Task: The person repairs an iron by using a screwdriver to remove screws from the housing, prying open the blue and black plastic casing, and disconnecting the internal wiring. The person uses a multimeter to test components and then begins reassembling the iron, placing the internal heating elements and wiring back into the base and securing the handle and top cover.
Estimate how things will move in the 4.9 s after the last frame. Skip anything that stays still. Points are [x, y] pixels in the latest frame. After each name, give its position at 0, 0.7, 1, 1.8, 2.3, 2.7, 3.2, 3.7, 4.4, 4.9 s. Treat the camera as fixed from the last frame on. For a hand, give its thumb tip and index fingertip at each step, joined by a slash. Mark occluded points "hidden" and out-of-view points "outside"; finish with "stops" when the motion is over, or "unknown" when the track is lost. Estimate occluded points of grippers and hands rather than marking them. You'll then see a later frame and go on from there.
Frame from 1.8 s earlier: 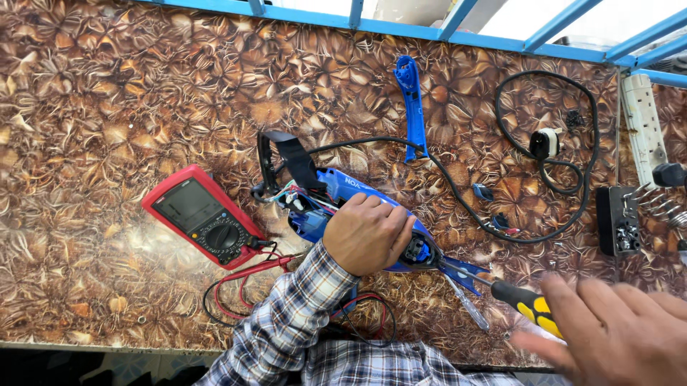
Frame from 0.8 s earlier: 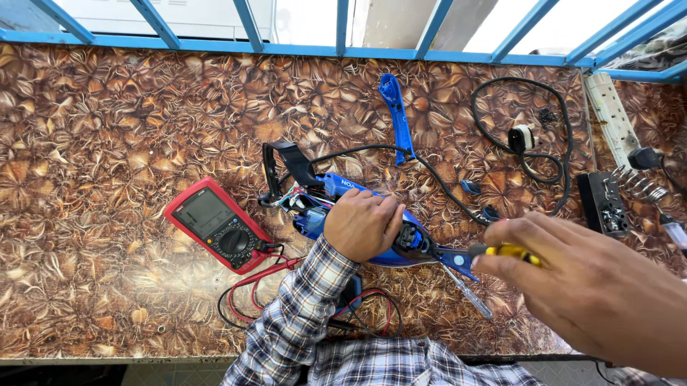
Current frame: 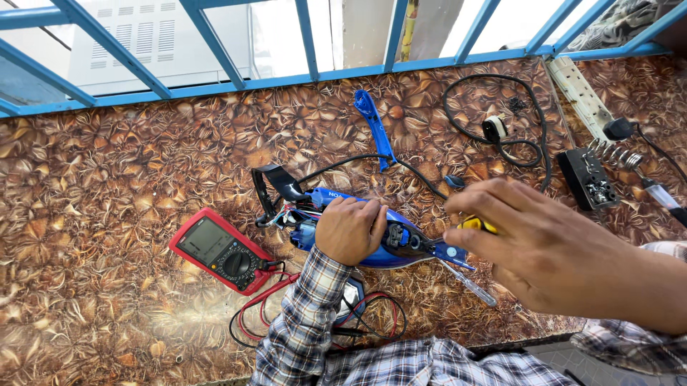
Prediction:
blue and black steam iron: [363, 232] [364, 232] [368, 234] [370, 234] [372, 234] [373, 234] [375, 234] [376, 235] [375, 236] [384, 238]
long screwdriver with black and yellow handle: [464, 227] [476, 225] [476, 228] [476, 239] [487, 239] [510, 244] [501, 244] [488, 242] [486, 218] [506, 221]
left hand: [388, 209]/[372, 220] [388, 209]/[374, 218] [405, 212]/[395, 205] [472, 252]/[448, 233] [471, 254]/[456, 236] [443, 242]/[446, 231] [399, 259]/[407, 227] [402, 259]/[414, 224] [404, 259]/[418, 222] [405, 252]/[416, 211]
right hand: [489, 274]/[448, 236] [481, 266]/[447, 233] [494, 250]/[455, 226] [473, 284]/[458, 219] [492, 260]/[469, 226] [531, 259]/[512, 229] [509, 263]/[502, 233] [494, 278]/[463, 251] [499, 258]/[467, 237] [510, 259]/[488, 234]

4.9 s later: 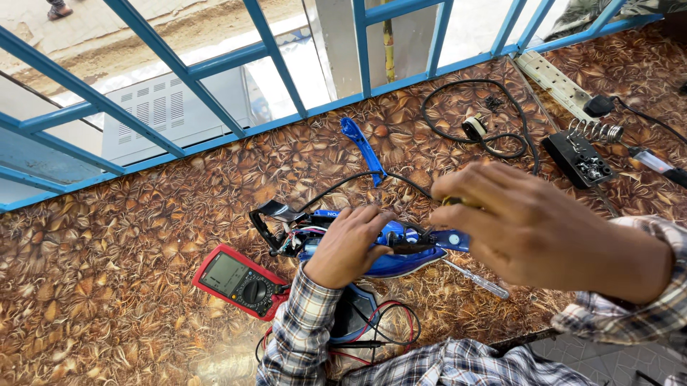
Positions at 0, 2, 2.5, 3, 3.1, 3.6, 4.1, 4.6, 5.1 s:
blue and black steam iron: [370, 244] [370, 250] [373, 250] [372, 242] [373, 241] [374, 232] [366, 213] [364, 211] [362, 234]
long screwdriver with black and yellow handle: [448, 206] hidden hidden hidden [549, 254] [530, 256] [527, 262] [525, 256] [525, 256]
left hand: [392, 254]/[395, 215] [372, 236]/[381, 206] [373, 232]/[381, 202] [367, 232]/[378, 203] [368, 229]/[379, 201] [369, 238]/[375, 208] [372, 233]/[380, 206] stops

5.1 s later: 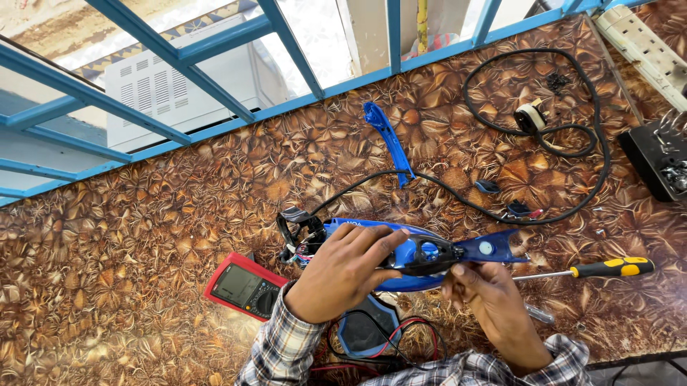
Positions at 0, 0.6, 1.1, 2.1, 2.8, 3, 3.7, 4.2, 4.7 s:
blue and black steam iron: [386, 257] [390, 256] [397, 256] [402, 258] [399, 259] [402, 263] stops
left hand: [404, 277]/[405, 234] [396, 245]/[397, 205] [403, 220]/[406, 204] [409, 212]/[407, 211] [405, 219]/[397, 223] [409, 223]/[404, 223] [417, 227]/[405, 233] [416, 229]/[408, 231] [417, 227]/[412, 228]
right hand: [458, 273]/[454, 277] [458, 244]/[449, 236] [445, 236]/[441, 229] [456, 226]/[448, 237] [454, 225]/[456, 232] [456, 227]/[459, 226] [468, 225]/[460, 221] [460, 225]/[456, 231] [466, 228]/[461, 228]

